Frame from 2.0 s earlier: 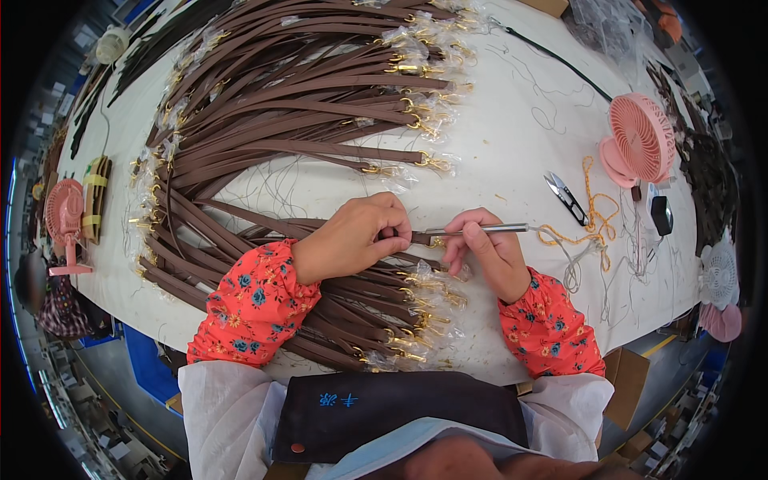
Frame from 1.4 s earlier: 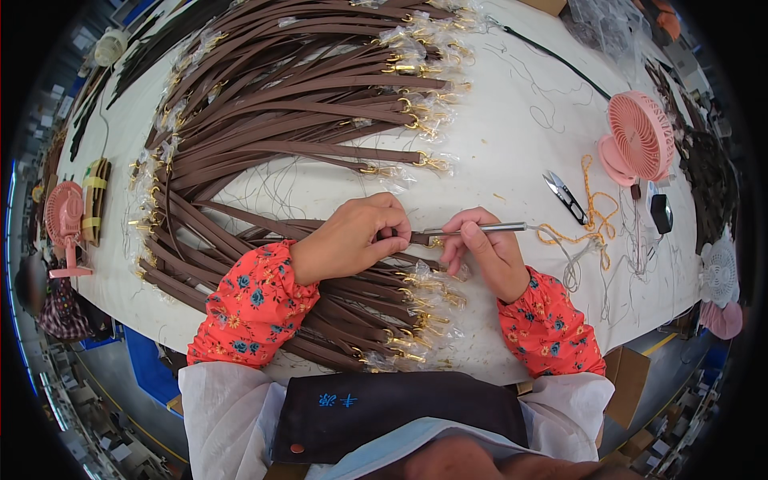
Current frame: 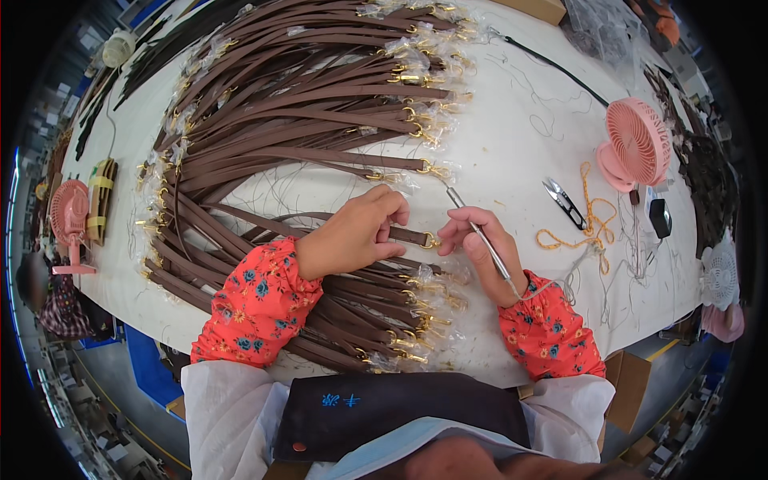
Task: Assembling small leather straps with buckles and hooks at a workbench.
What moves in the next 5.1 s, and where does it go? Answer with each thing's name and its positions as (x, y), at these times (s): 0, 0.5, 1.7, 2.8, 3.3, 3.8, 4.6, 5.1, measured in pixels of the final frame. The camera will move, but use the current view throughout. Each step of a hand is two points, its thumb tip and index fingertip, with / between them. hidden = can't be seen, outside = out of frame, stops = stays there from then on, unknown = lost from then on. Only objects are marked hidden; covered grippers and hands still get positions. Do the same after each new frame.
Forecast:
silver corded thread-burning pen: (480, 235) (485, 239) (479, 241) hidden hidden hidden (461, 254) (451, 267)
left hand: (400, 249)/(400, 229) (403, 241)/(398, 232) (403, 234)/(398, 223) (405, 238)/(402, 231) (403, 237)/(400, 231) (403, 236)/(400, 230) (409, 277)/(410, 269) (190, 193)/(179, 173)
right hand: (467, 236)/(452, 214) (468, 237)/(448, 232) (461, 240)/(441, 238) unknown

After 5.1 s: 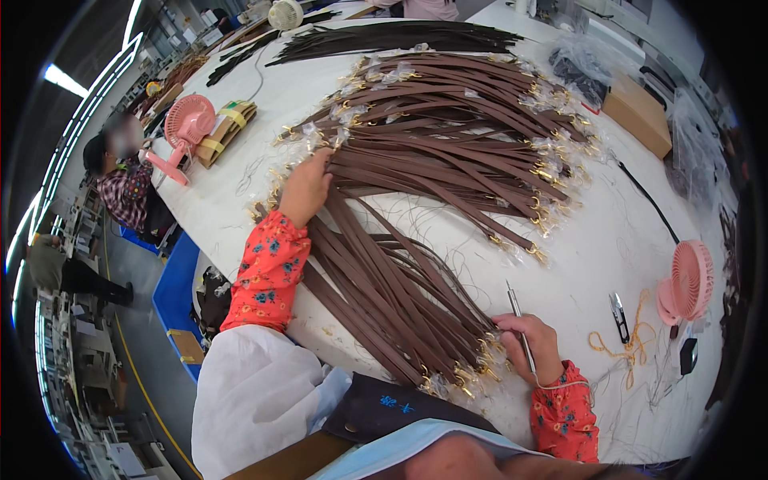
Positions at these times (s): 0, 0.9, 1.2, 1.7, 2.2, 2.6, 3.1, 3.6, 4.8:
silver corded thread-burning pen: (521, 331) (516, 341) (555, 318) (573, 312) (572, 309) (564, 317) (561, 316) stops
brown leather strap with gold hooks: hidden (401, 232) (422, 239) (428, 239) (431, 237) (427, 237) stops
left hand: (330, 175)/(329, 153) (478, 256)/(489, 250) (496, 290)/(516, 273) (510, 299)/(520, 284) (513, 296)/(516, 292) (513, 290)/(510, 286) (513, 291)/(511, 289) (513, 291)/(511, 289) (509, 285)/(512, 280)
right hand: (503, 335)/(504, 323) (496, 344)/(499, 335) (536, 322)/(537, 304) (566, 305)/(565, 285) (569, 303)/(562, 286) (557, 307)/(539, 307) (552, 306)/(536, 304) stops

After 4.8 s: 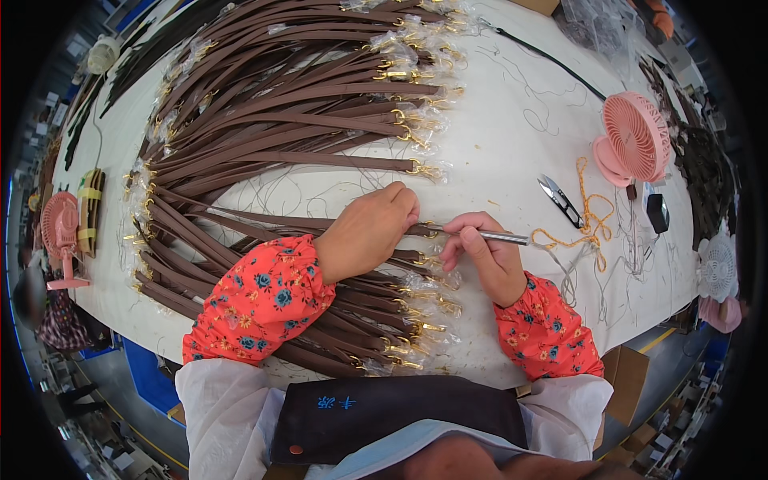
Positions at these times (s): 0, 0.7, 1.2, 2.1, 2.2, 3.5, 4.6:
brown leather strap with gold hooks: (292, 222) (293, 221) (288, 218) (291, 215) (291, 215) (295, 200) (294, 200)
left hand: (408, 220)/(409, 213) (409, 219)/(408, 212) (399, 233)/(393, 220) (400, 224)/(400, 215) (398, 222)/(398, 212) (406, 232)/(404, 218) (406, 215)/(403, 212)
right hand: (466, 231)/(446, 228) (461, 232)/(442, 229) (480, 228)/(460, 217) (480, 223)/(457, 221) (479, 223)/(457, 222) (478, 224)/(456, 223) (466, 232)/(446, 231)

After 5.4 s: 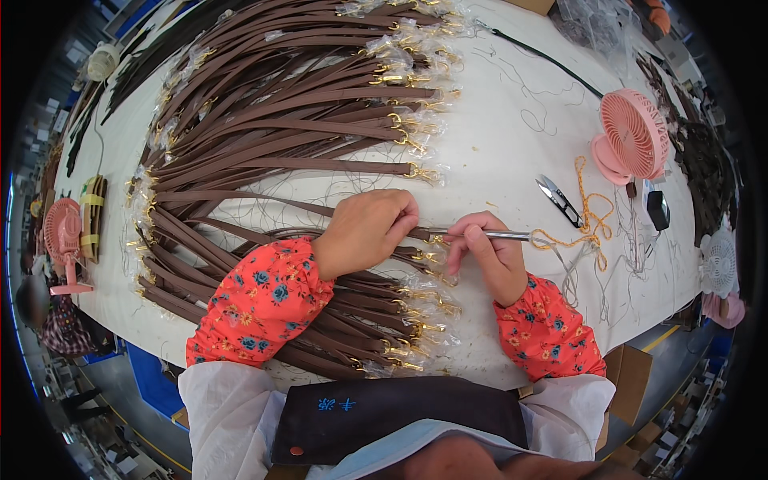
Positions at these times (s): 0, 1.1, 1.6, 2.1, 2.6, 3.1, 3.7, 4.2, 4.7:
silver corded thread-burning pen: (480, 234) hidden (480, 232) (472, 249) (472, 244) (479, 235) (451, 245) (442, 274) (451, 249)
brown leather strap with gold hooks: (294, 204) (296, 204) (289, 218) (282, 231) (273, 227) (273, 227) (268, 230) (265, 231) (253, 231)
brown leather strap with gold hooks: (286, 163) (286, 163) (286, 163) (286, 163) (287, 196) (290, 191) (287, 185) stops
left hand: (411, 220)/(407, 215) (405, 236)/(398, 231) (403, 225)/(400, 219) (386, 213)/(387, 200) (394, 219)/(393, 205) (391, 229)/(396, 209) (341, 257)/(347, 250) (342, 264)/(338, 253) (235, 233)/(229, 218)

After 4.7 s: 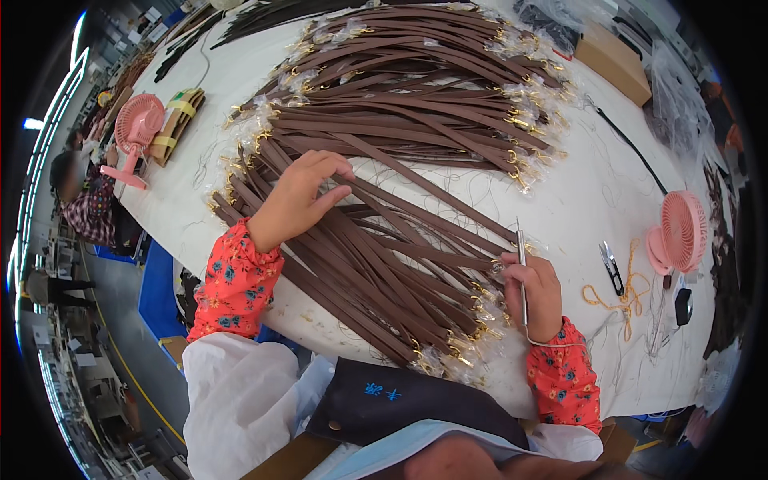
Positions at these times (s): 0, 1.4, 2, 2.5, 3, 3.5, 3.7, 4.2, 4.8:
silver corded thread-burning pen: (522, 276) (509, 274) (507, 276) (498, 280) (497, 281) (501, 271) (502, 270) (514, 277) (452, 333)
left hand: (347, 191)/(349, 175) (417, 224)/(418, 214) (434, 217)/(432, 209) (442, 255)/(446, 238) (459, 248)/(458, 247) (390, 142)/(390, 150) (338, 110)/(341, 116) (321, 122)/(326, 103) (345, 264)/(349, 255)
right hand: (511, 282)/(508, 272) (496, 280)/(496, 271) (494, 287)/(493, 276) (490, 295)/(489, 285) (489, 298)/(489, 289) (492, 295)/(491, 283) (493, 294)/(492, 282) (503, 285)/(500, 271) (438, 353)/(446, 342)

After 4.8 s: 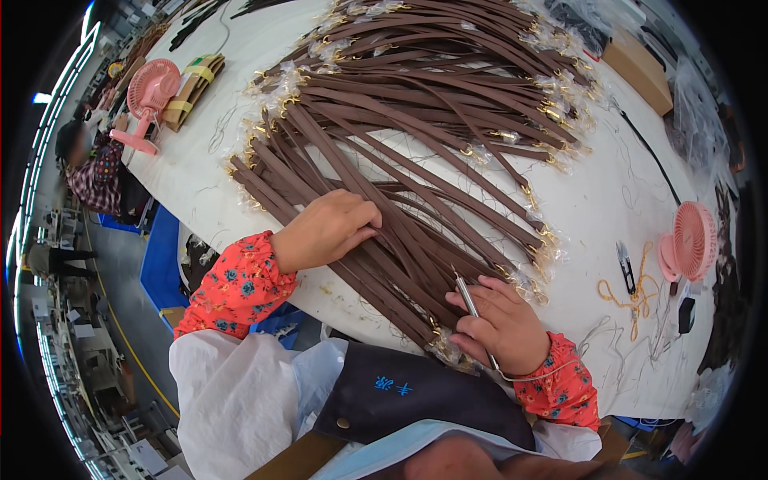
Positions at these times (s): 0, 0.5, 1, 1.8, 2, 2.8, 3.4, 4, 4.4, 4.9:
silver corded thread-burning pen: (474, 316) (455, 311) (454, 310) (443, 319) (440, 323) (454, 279) (456, 286) (457, 285) (469, 289) (484, 274)
left hand: (368, 238)/(373, 228) (388, 265)/(396, 244) (402, 246)/(402, 242) (352, 179)/(357, 155) (378, 252)/(386, 242) (403, 263)/(411, 248) (402, 266)/(402, 259) (411, 235)/(409, 234) (409, 226)/(408, 227) (387, 254)/(402, 240)
right hand: (459, 335)/(468, 325) (444, 332)/(446, 316) (451, 331)/(446, 319) (447, 340)/(444, 332) (447, 342)/(443, 334) (426, 303)/(436, 284) (431, 306)/(439, 290) (435, 302)/(441, 290) (445, 291)/(448, 266) (468, 273)/(465, 251)

